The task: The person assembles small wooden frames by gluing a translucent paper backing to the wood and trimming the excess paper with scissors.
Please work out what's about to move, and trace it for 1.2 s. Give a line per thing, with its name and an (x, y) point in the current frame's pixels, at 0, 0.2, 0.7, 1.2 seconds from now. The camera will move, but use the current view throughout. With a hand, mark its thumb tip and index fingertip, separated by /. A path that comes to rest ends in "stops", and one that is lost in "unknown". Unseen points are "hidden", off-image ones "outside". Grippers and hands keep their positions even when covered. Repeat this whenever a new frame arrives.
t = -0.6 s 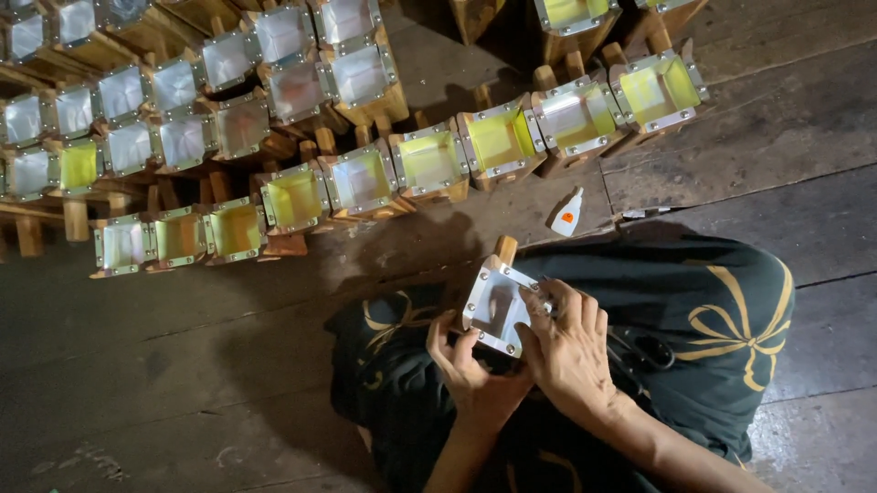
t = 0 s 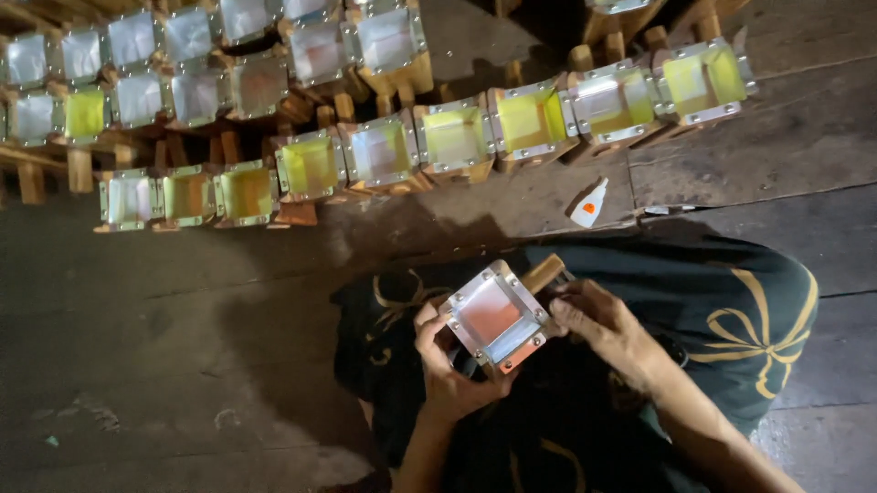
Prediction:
left hand: (512, 369)/(444, 318) (520, 358)/(443, 332) (458, 298)/(448, 290) (463, 300)/(459, 298)
right hand: (558, 304)/(549, 301) (551, 318)/(524, 306) (517, 331)/(527, 299) (528, 328)/(536, 296)

